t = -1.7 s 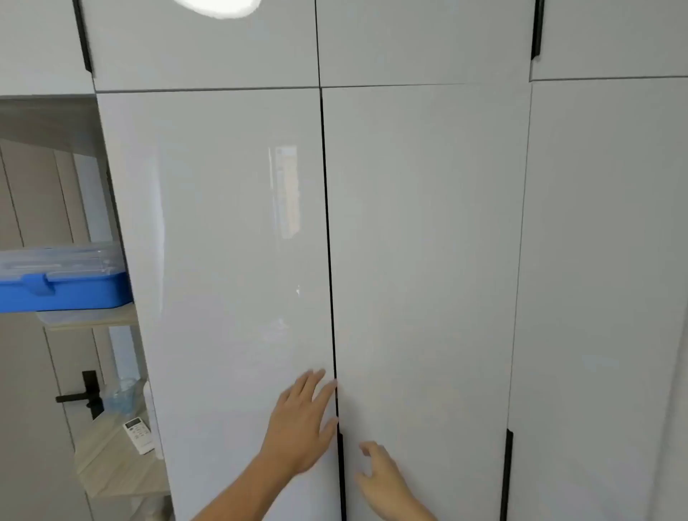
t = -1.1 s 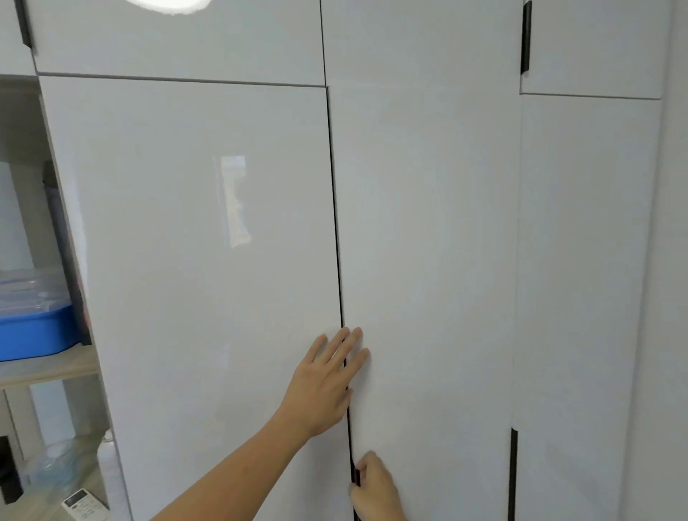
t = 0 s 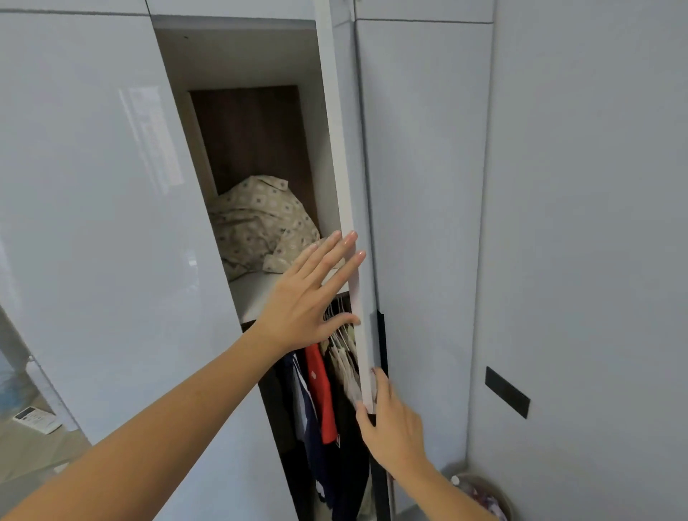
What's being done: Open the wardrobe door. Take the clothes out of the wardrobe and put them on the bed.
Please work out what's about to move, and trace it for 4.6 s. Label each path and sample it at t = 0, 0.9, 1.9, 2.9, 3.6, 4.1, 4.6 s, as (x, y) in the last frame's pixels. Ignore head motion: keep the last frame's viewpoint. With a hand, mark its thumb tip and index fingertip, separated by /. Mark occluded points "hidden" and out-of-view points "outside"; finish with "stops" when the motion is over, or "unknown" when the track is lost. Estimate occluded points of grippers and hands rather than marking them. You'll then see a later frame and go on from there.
white wardrobe door with black handle: (363, 279) (405, 258) (395, 329) stops
glossy white wardrobe door: (124, 279) (124, 279) (126, 252) (69, 321) outside outside (88, 404)
left hand: (362, 313)/(355, 248) (408, 294)/(424, 253) (225, 245)/(214, 237) (82, 281)/(66, 209) outside outside (117, 445)/(107, 398)
right hand: (358, 399)/(373, 366) (413, 382)/(421, 344) (210, 292)/(220, 290) (107, 415)/(128, 379) outside outside (195, 461)/(200, 414)

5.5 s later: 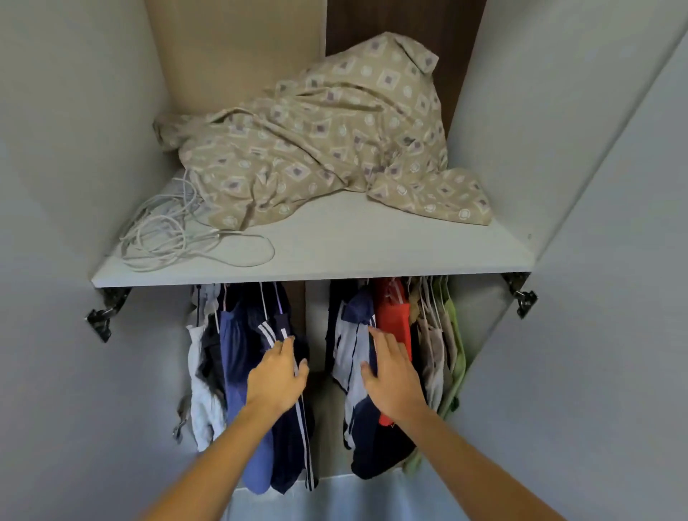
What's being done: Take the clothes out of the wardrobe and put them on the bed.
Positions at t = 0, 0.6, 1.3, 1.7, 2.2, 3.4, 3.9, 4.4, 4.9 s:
navy track pants on purple hanger: (298, 376) (299, 388) (303, 390) (312, 394) (301, 444) outside hidden hidden hidden
navy and white track jacket on hanger: (355, 360) (353, 359) (352, 368) (350, 378) (344, 423) outside hidden hidden hidden
left hand: (303, 359)/(291, 338) (299, 352)/(288, 339) (303, 311)/(298, 322) (311, 316)/(309, 340) (310, 373)/(297, 403) unknown
right hand: (365, 362)/(370, 329) (363, 343)/(374, 318) (364, 312)/(362, 322) (354, 315)/(358, 330) (338, 361)/(351, 381) unknown

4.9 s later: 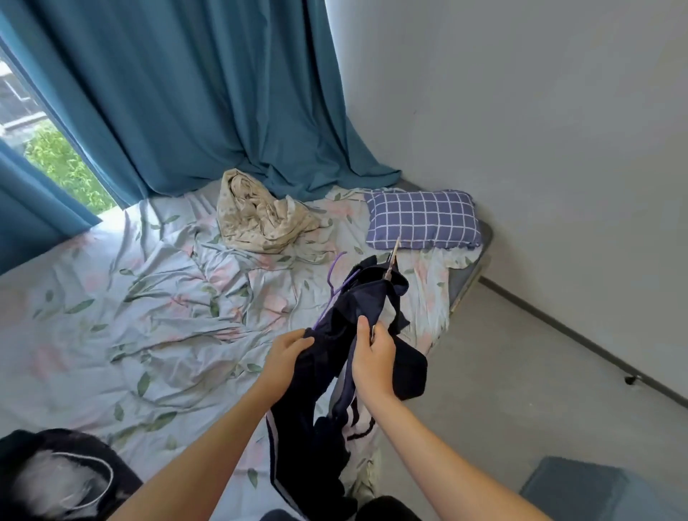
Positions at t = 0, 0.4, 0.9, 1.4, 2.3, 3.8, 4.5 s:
navy track pants on purple hanger: (303, 419) (289, 443) (282, 461) (296, 467) stops
navy and white track jacket on hanger: (371, 360) (350, 340) (331, 353) (305, 367) stops
left hand: (315, 338)/(311, 353) (287, 327)/(286, 333) (240, 352)/(244, 335) (212, 376)/(211, 365) (427, 437)/(426, 394) unknown
right hand: (364, 316)/(364, 344) (329, 301)/(329, 313) (293, 333)/(292, 336) (254, 339)/(256, 327) (482, 451)/(499, 420) unknown

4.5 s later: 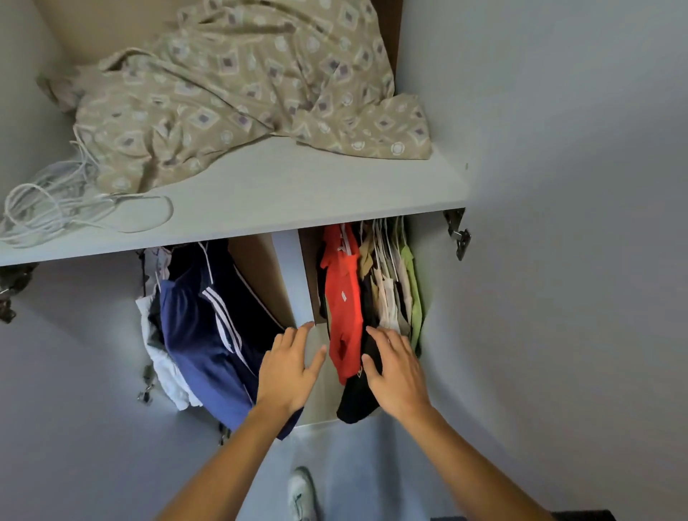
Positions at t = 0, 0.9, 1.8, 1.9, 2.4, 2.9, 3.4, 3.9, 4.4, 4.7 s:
red shirt on hanger: (343, 301) (326, 314) (293, 314) (297, 314) (291, 320) (276, 364) outside outside hidden hidden
khaki and black jacket on hanger: (367, 328) (360, 327) (345, 335) (346, 335) (333, 332) (325, 360) outside outside hidden hidden
left hand: (324, 344)/(312, 324) (321, 288)/(313, 284) (293, 275)/(293, 275) (296, 275)/(297, 270) (286, 268)/(290, 286) (271, 328)/(272, 353) outside outside unknown
right hand: (366, 354)/(370, 326) (365, 314)/(377, 302) (348, 289)/(351, 285) (344, 282)/(350, 286) (333, 269)/(331, 284) (317, 328)/(323, 352) outside outside unknown

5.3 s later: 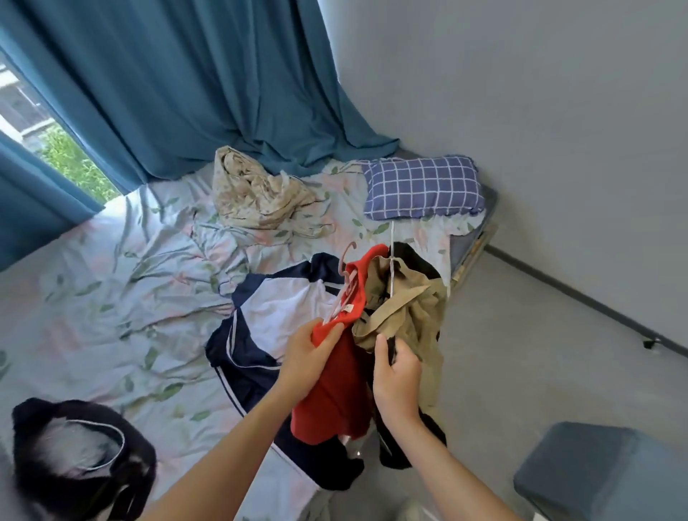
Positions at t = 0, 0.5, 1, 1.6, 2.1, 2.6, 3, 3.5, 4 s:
red shirt on hanger: (333, 381) (279, 369) (238, 372) (230, 379) stops
khaki and black jacket on hanger: (406, 338) (338, 323) (307, 321) (398, 311) stops
left hand: (340, 322)/(334, 341) (255, 331)/(254, 325) (190, 357)/(195, 342) (311, 359)/(311, 331) outside unknown
right hand: (380, 334)/(373, 347) (288, 320)/(287, 320) (228, 315)/(233, 324) (362, 364)/(374, 345) outside unknown

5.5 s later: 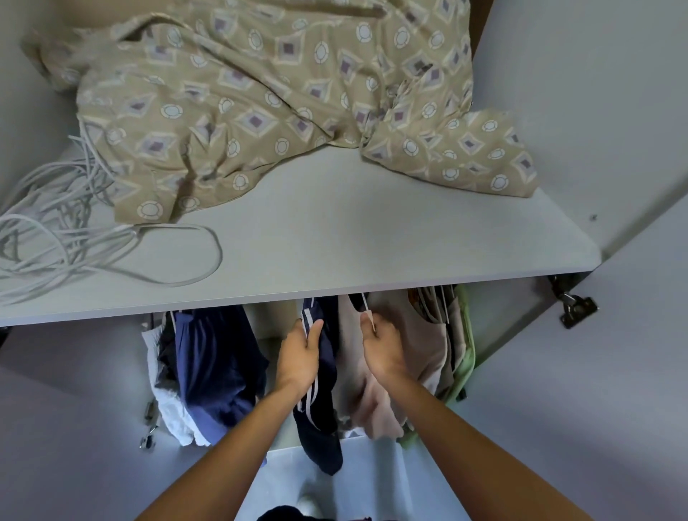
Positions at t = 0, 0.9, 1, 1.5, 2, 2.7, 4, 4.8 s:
navy striped pants on white hanger: (319, 381) outside outside outside hidden hidden hidden hidden
pink cat-print T-shirt on hanger: (382, 365) (331, 516) outside outside hidden hidden hidden hidden
left hand: (317, 317)/(316, 331) outside outside unknown
right hand: (365, 314)/(364, 334) outside outside outside unknown

